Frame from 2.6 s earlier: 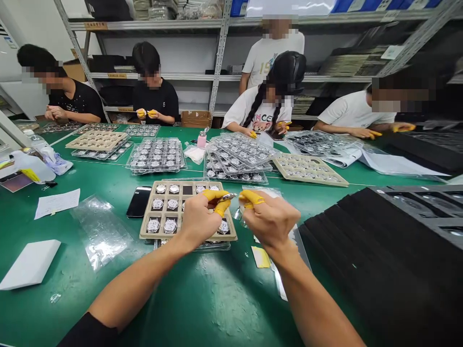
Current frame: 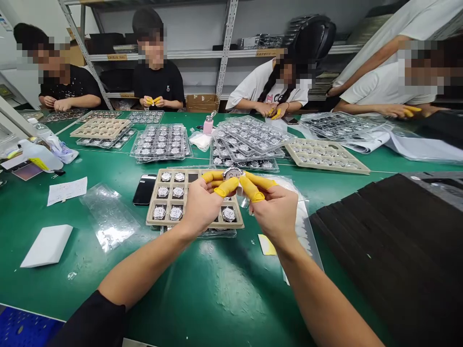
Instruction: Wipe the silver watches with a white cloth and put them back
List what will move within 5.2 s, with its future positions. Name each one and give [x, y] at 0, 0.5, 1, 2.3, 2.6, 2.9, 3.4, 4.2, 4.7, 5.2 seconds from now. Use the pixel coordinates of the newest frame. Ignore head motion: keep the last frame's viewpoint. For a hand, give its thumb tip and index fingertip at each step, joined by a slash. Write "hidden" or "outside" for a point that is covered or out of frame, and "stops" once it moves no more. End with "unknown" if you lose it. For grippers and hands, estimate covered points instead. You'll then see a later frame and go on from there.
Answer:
silver watch: [233, 174] [232, 177] [205, 168] hidden hidden hidden hidden hidden hidden hidden
silver watch: [179, 176] [179, 176] hidden [231, 176] [226, 174] [226, 175] [219, 167] [218, 180] [218, 175] [218, 170]
white cloth: [244, 179] [263, 180] [277, 168] [275, 180] [257, 189] [254, 190] [260, 167] [229, 180] [233, 174] [238, 167]
left hand: [247, 184]/[229, 177] [239, 180]/[224, 180] [208, 172]/[202, 165] [236, 185]/[230, 178] [228, 182]/[227, 174] [231, 183]/[231, 175] [224, 176]/[216, 166] [210, 187]/[214, 182] unknown
right hand: [238, 185]/[240, 176] [265, 172]/[270, 180] [282, 167]/[288, 161] [288, 184]/[277, 176] [264, 194]/[258, 184] [261, 195]/[258, 185] [272, 168]/[266, 158] [230, 182]/[227, 169] unknown

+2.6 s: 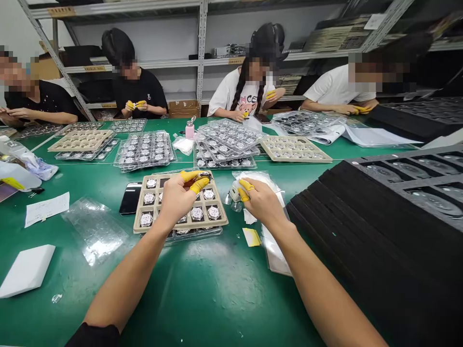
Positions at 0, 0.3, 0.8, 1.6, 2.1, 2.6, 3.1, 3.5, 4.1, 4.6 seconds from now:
silver watch: [203, 176] [203, 178] [194, 171] [194, 183] [194, 178] [193, 173] [206, 182] [204, 192] [210, 184] [208, 186]
white cloth: [237, 187] [235, 188] [233, 167] [207, 182] [209, 176] [212, 169] [211, 178] [204, 184] [211, 178] [210, 181]
left hand: [206, 184]/[206, 176] [209, 184]/[209, 177] [202, 178]/[195, 170] [191, 190]/[195, 185] unknown
right hand: [244, 191]/[238, 182] [242, 193]/[238, 183] [244, 167]/[238, 159] [207, 184]/[204, 172] unknown

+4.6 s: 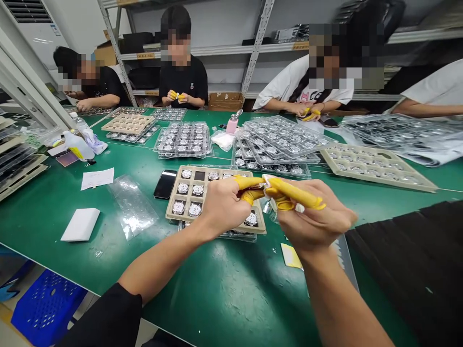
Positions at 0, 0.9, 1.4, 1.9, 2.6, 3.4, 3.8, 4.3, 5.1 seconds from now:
silver watch: [261, 186] [261, 179] [251, 176] [256, 182] [253, 187] [259, 176] [259, 183] [257, 182] [202, 170]
white cloth: [267, 181] [266, 177] [307, 177] [266, 180] [259, 184] [267, 179] [270, 186] [262, 181] [284, 178]
left hand: [253, 193]/[269, 183] [263, 188]/[265, 177] [261, 186]/[254, 175] [254, 189]/[257, 178] [254, 193]/[260, 183] [270, 186]/[253, 172] [268, 190]/[254, 180] [271, 197]/[254, 188] [209, 169]/[208, 165]
right hand: [278, 192]/[268, 182] [276, 185]/[271, 177] [319, 187]/[308, 174] [286, 189]/[271, 177] [277, 193]/[259, 180] [266, 185]/[262, 177] [268, 178]/[268, 183] [261, 181]/[260, 177] [295, 181]/[294, 174]

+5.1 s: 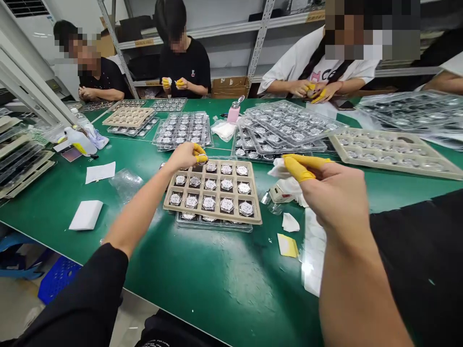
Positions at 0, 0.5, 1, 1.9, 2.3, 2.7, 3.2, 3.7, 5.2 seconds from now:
silver watch: [183, 166] [183, 166] [183, 166] [241, 172] [240, 180] [245, 171] [248, 170] [249, 171] [243, 173]
white cloth: [279, 168] [286, 172] [283, 180] [254, 169] [248, 173] [259, 174] [264, 180] [264, 173] [255, 172]
left hand: [206, 161]/[205, 157] [193, 164]/[193, 159] [177, 166]/[184, 164] [250, 182]/[256, 176] [251, 184]/[253, 185] [264, 186]/[261, 174] [270, 190]/[265, 174] [256, 182]/[261, 172] [245, 180]/[252, 170]
right hand: [290, 171]/[290, 164] [295, 174]/[299, 159] [294, 185]/[286, 172] [267, 179]/[256, 168] [272, 184]/[250, 172] [262, 174]/[259, 169] [262, 177]/[267, 172] [267, 179]/[261, 175] [271, 181]/[257, 169]

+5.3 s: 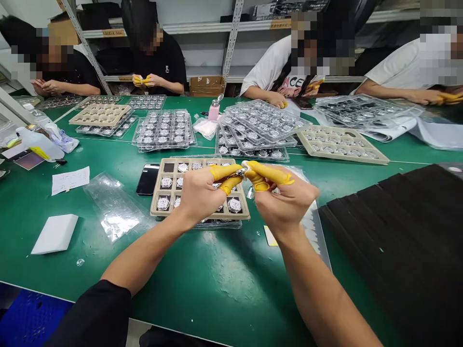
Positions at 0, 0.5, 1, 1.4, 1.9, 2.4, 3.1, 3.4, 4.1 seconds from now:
silver watch: [239, 173] [240, 173] [233, 160] [238, 176] [226, 168] [168, 164] [168, 170] hidden hidden
white cloth: [246, 168] [244, 170] [254, 163] [248, 176] [255, 168] [286, 159] [291, 161] [291, 160] [306, 158]
left hand: [236, 179]/[244, 168] [243, 183]/[245, 170] [247, 172]/[237, 160] [248, 184]/[243, 175] [229, 176]/[227, 167] [170, 165]/[172, 160] [175, 168]/[176, 164] [196, 170]/[205, 162] [202, 165]/[206, 164]
right hand: [258, 178]/[246, 166] [252, 175]/[244, 167] [256, 161]/[253, 158] [253, 180]/[245, 177] [257, 159]/[256, 160] [281, 155]/[295, 149] [286, 154]/[294, 150] [290, 157]/[296, 149] [308, 155]/[306, 145]

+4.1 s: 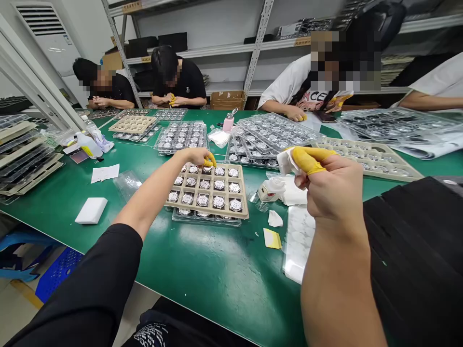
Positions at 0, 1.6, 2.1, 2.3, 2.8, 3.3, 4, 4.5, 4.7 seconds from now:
white cloth: [287, 161] [272, 163] [247, 172] [228, 177] [229, 178] [240, 174] [259, 164] [251, 167] [244, 168]
clear plastic tray: [182, 136] [182, 136] [182, 136] [182, 136] [181, 137] [184, 158] [204, 187] stops
right hand: [286, 158]/[289, 151] [276, 161]/[275, 155] [249, 171]/[248, 164] [228, 176]/[228, 173] [228, 179]/[228, 175] [239, 170]/[240, 167] [260, 160]/[263, 157] [254, 166]/[253, 159] [253, 171]/[247, 167]

